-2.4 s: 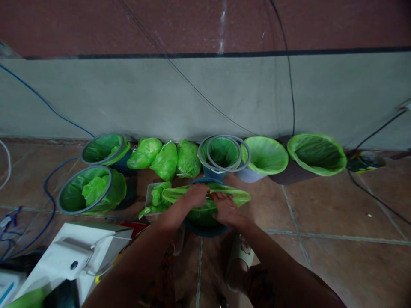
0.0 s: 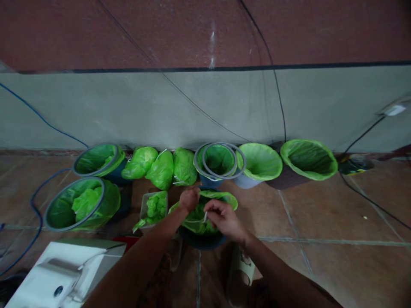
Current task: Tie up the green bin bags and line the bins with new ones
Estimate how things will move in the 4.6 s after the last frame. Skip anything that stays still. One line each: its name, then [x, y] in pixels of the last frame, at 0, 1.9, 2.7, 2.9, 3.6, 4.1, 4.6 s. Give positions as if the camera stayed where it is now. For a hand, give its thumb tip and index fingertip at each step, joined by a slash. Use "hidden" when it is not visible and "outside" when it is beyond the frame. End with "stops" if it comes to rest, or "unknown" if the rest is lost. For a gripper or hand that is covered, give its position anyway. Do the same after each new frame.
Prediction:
filled green drawstring bin bag: [202, 216] [206, 226] [201, 221] [203, 220] [203, 222] [203, 215] [203, 215]
left hand: [197, 195]/[200, 194] [227, 212]/[229, 218] [213, 197]/[217, 200] [213, 200]/[221, 205] [219, 194]/[221, 194] [202, 186]/[204, 190] [208, 177]/[207, 188]
right hand: [209, 214]/[205, 214] [241, 175]/[237, 168] [219, 203]/[221, 209] [218, 200]/[218, 201] [220, 191]/[220, 194] [235, 194]/[241, 203] [235, 191]/[236, 198]

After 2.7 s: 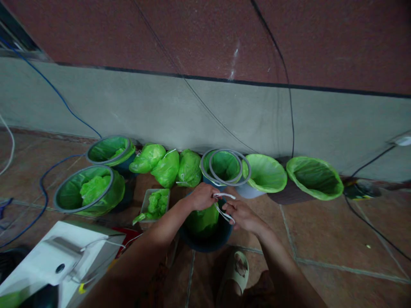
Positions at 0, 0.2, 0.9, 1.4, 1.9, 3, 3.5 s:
filled green drawstring bin bag: [204, 221] [206, 220] [206, 221] [207, 215] [208, 214] [211, 217] [213, 222]
left hand: [217, 200]/[221, 203] [217, 202]/[225, 208] [225, 197]/[226, 198] [208, 187]/[210, 192] [216, 179]/[213, 190] [222, 198]/[221, 197] [221, 197]/[227, 193]
right hand: [223, 207]/[224, 212] [223, 203]/[223, 204] [226, 194]/[225, 197] [240, 199]/[244, 209] [242, 196]/[242, 203] [227, 207]/[228, 213] [228, 199]/[223, 203]

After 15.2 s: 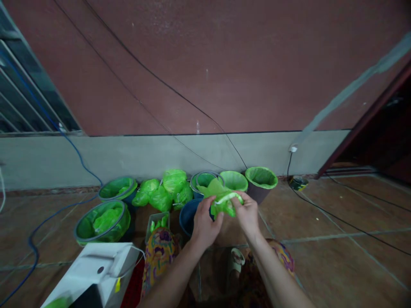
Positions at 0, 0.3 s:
new empty green bin bag: [222, 198] [228, 214]

